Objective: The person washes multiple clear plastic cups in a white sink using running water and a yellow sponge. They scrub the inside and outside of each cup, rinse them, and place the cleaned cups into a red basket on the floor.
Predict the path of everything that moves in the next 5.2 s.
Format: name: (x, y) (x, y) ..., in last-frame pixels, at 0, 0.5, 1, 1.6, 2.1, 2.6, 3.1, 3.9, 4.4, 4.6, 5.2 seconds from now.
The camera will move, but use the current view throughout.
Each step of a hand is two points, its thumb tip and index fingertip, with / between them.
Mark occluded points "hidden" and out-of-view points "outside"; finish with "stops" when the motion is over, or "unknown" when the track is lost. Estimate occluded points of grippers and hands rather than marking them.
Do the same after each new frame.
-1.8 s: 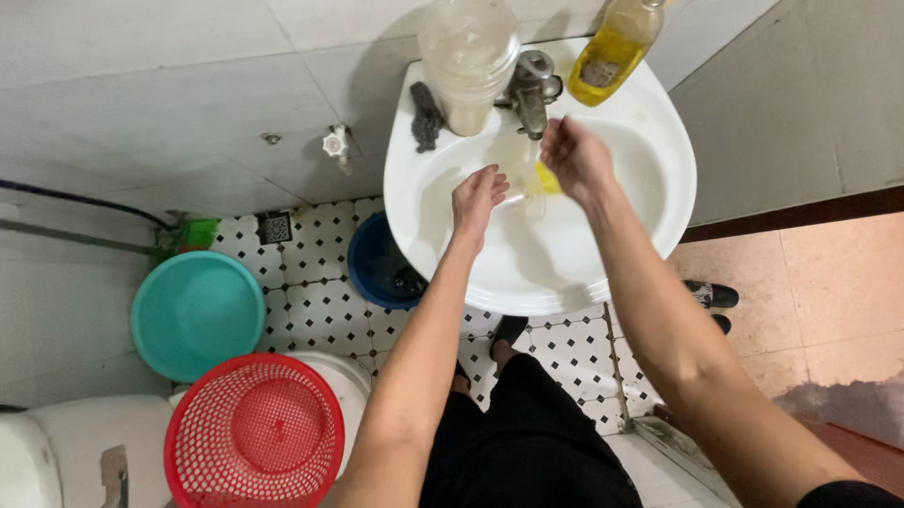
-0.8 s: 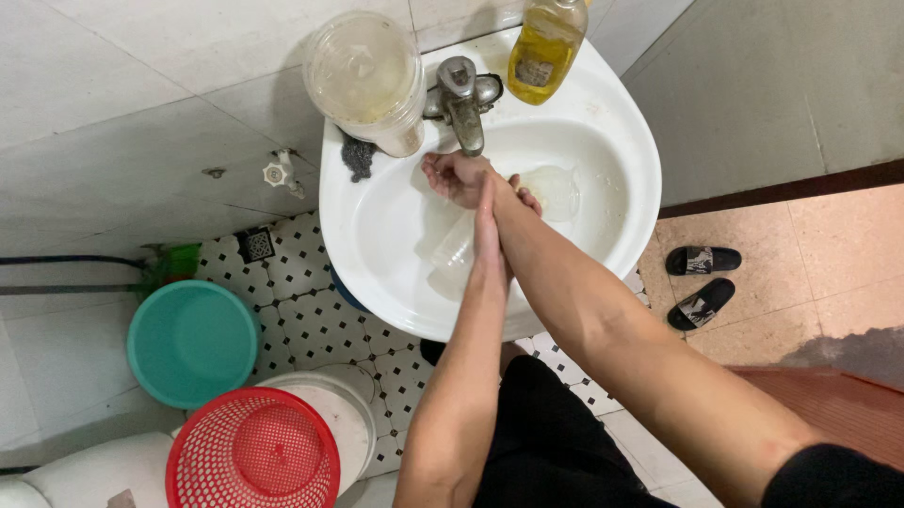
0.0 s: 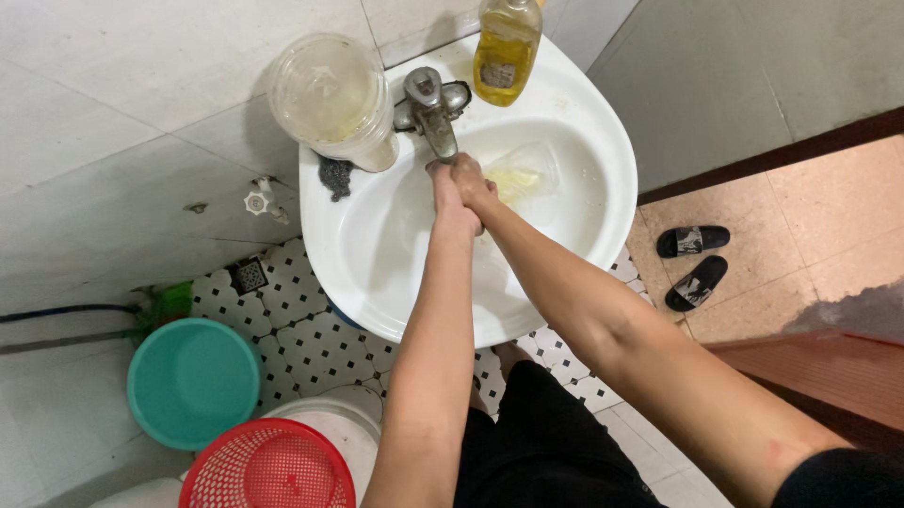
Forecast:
clear plastic cup: (434, 258) (434, 258) (434, 258) (463, 263) (466, 255) (500, 254) (416, 217) (398, 238) (392, 237) (402, 260) (416, 264)
left hand: (438, 157)/(458, 166) (484, 182)/(440, 170) (562, 234)/(492, 239) (483, 238)/(441, 186) (446, 266)/(422, 210) (373, 208)/(398, 222) (409, 221)/(417, 220) (382, 221)/(388, 209) (385, 228)/(397, 219) (394, 223)/(417, 220) (409, 228)/(418, 219)
right hand: (480, 159)/(474, 151) (420, 179)/(425, 178) (446, 204)/(441, 198) (471, 201)/(472, 217) (508, 172)/(497, 186) (549, 186)/(543, 188) (438, 223)/(453, 226) (437, 214)/(437, 212) (440, 232)/(437, 227) (446, 242)/(436, 237) (452, 231)/(457, 234)

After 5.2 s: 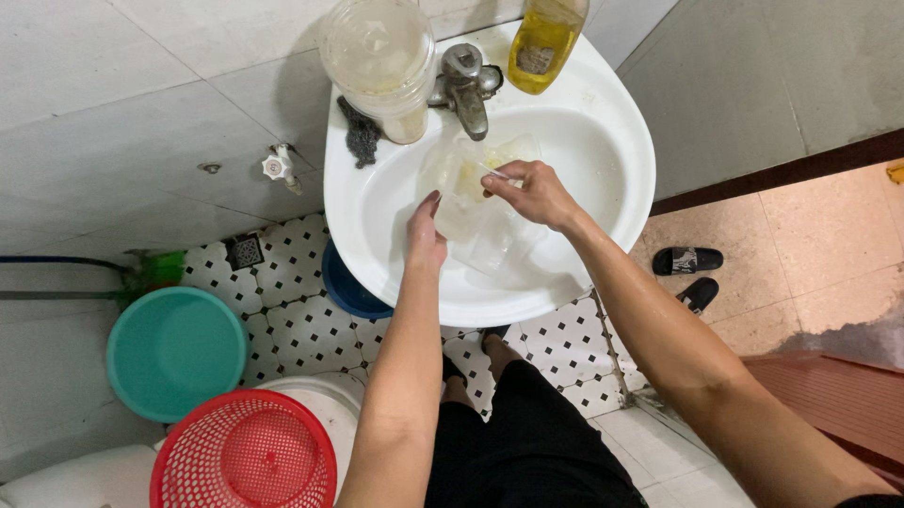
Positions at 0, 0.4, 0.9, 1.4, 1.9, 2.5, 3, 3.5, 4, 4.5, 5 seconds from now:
clear plastic cup: (463, 198) (504, 193) (468, 223) (448, 200) (444, 184) (447, 185) (441, 182) (403, 200) (341, 231) (230, 442) (234, 472)
clear plastic cup: (501, 243) (501, 243) (501, 243) (501, 243) (501, 243) (501, 243) (501, 243) (564, 232) (440, 314) (401, 321) (426, 286)
left hand: (431, 194)/(440, 187) (497, 139)/(497, 159) (434, 141)/(493, 179) (423, 143)/(424, 171) (418, 161)/(422, 181) (400, 184)/(414, 180) (422, 193)/(429, 195) (402, 187)/(363, 184) (372, 261)/(319, 229) (231, 448)/(240, 471) (294, 279)/(298, 263)
right hand: (483, 190)/(486, 196) (523, 204)/(536, 206) (503, 178)/(494, 191) (483, 159)/(464, 191) (461, 176)/(453, 180) (501, 148)/(479, 159) (472, 191)/(459, 181) (509, 169)/(518, 156) (459, 183)/(468, 181) (449, 179)/(455, 172) (457, 177)/(465, 184)

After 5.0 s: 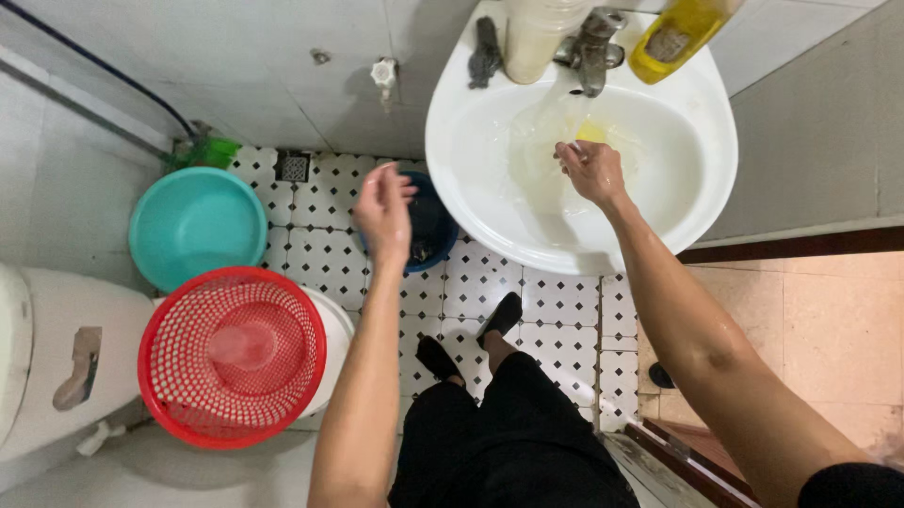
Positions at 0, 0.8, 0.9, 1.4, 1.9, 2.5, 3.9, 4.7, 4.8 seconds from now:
clear plastic cup: (562, 186) (538, 155) (536, 162) (543, 154) (542, 156) (540, 151) (255, 306) (280, 331) (280, 331)
clear plastic cup: (596, 138) (596, 138) (596, 138) (596, 138) (596, 138) (596, 138) (596, 138) (549, 147) (556, 142)
left hand: (390, 178)/(393, 170) (486, 153)/(485, 157) (487, 164)/(492, 177) (496, 158)/(502, 180) (492, 148)/(507, 169) (518, 122)/(487, 124) (232, 302)/(206, 318) (504, 147)/(500, 160) (501, 153)/(512, 176)
right hand: (562, 150)/(563, 162) (563, 124)/(538, 138) (558, 130)/(541, 151) (577, 153)/(569, 149) (572, 156)/(560, 145) (593, 157)/(588, 153) (580, 139)/(604, 114) (578, 148)/(570, 156) (597, 139)/(584, 144)

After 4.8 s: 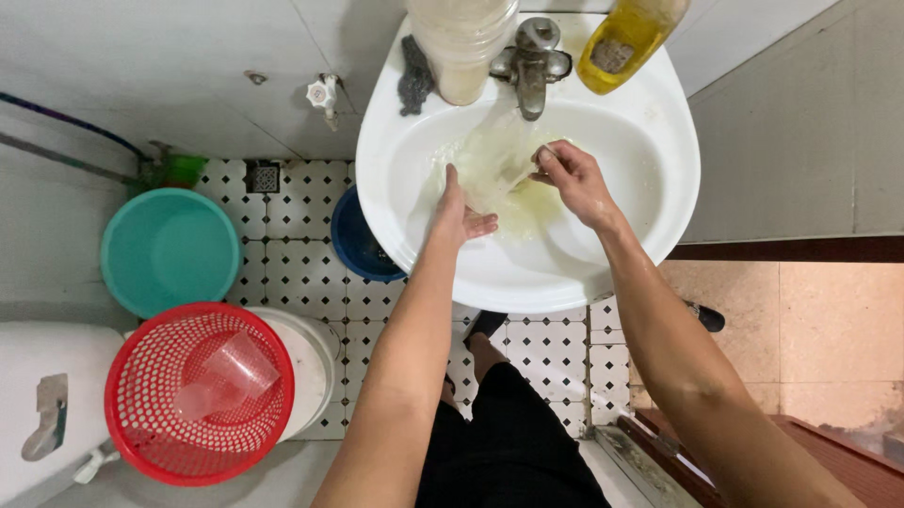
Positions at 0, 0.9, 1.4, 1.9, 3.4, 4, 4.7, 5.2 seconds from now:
clear plastic cup: (497, 162) (524, 195) (511, 168) (495, 174) (190, 338) (235, 408) stops
clear round plastic lid: (460, 1) (460, 1) (460, 1) (460, 1) hidden outside (689, 66) (793, 196)
left hand: (453, 168)/(470, 188) (514, 137)/(520, 169) (510, 186)/(479, 167) (467, 183)/(462, 194) (203, 344)/(156, 362) (426, 113)/(388, 71) (547, 128)/(536, 92) (728, 192)/(713, 169)
right hand: (541, 153)/(531, 158) (538, 144)/(550, 158) (544, 123)/(544, 149) (532, 163)/(537, 173) (392, 185)/(385, 171) (429, 45)/outside (777, 78)/(680, 40) (792, 214)/(782, 181)

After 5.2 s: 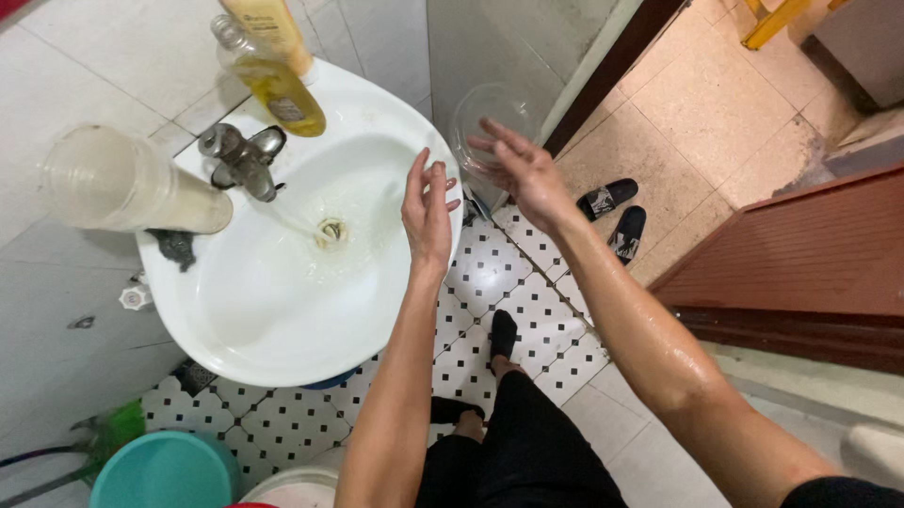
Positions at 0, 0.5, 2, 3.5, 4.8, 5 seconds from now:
clear round plastic lid: (494, 130) (341, 235) (510, 162) (517, 205) (329, 231) (330, 229)
white cloth: hidden hidden hidden (552, 192) (366, 201) (375, 190)
left hand: (436, 171)/(430, 152) (309, 232)/(319, 222) (534, 164)/(489, 155) (488, 190)/(500, 186) (291, 224)/(313, 204) (293, 227)/(302, 203)
right hand: (498, 147)/(484, 122) (347, 264)/(327, 238) (529, 163)/(530, 156) (566, 189)/(550, 169) (337, 235)/(318, 225) (358, 226)/(349, 209)

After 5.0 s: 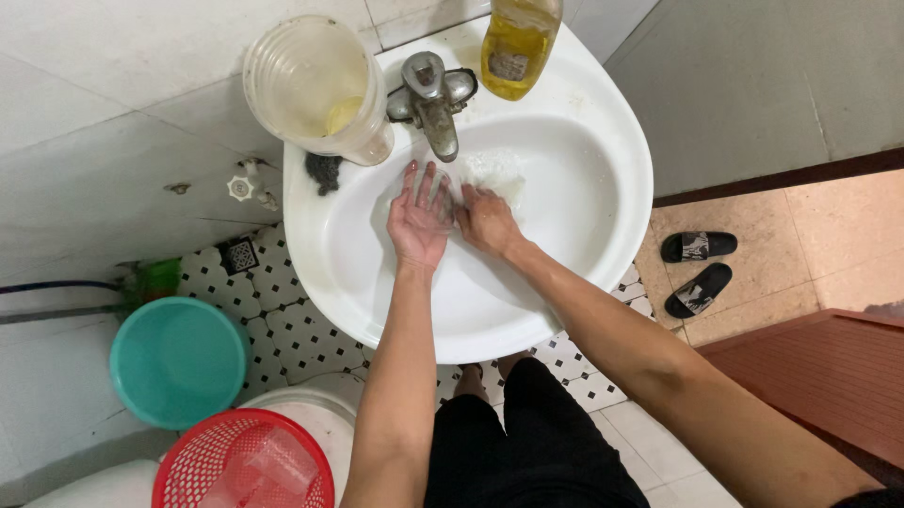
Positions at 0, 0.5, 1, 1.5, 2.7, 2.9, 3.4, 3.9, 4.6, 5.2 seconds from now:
clear round plastic lid: (431, 202) (448, 203) (451, 198) (451, 210) (478, 191) (447, 205) (437, 201) (448, 213) (448, 217) (226, 373)
white cloth: (493, 181) (497, 213) (494, 206) (509, 205) (466, 242) stops
left hand: (404, 195)/(415, 167) (410, 171)/(449, 160) (426, 168)/(454, 159) (414, 195)/(447, 178) (448, 165)/(452, 172) (428, 202)/(439, 207) (405, 184)/(420, 184) (428, 202)/(445, 181) (432, 207)/(433, 209) (224, 389)/(212, 390)
right hand: (460, 209)/(457, 188) (451, 189)/(445, 176) (486, 200)/(475, 183) (447, 206)/(443, 191) (496, 189)/(508, 166) (478, 186)/(473, 180) (444, 189)/(429, 167) (443, 200)/(445, 180) (462, 177)/(467, 201) (360, 247)/(349, 236)

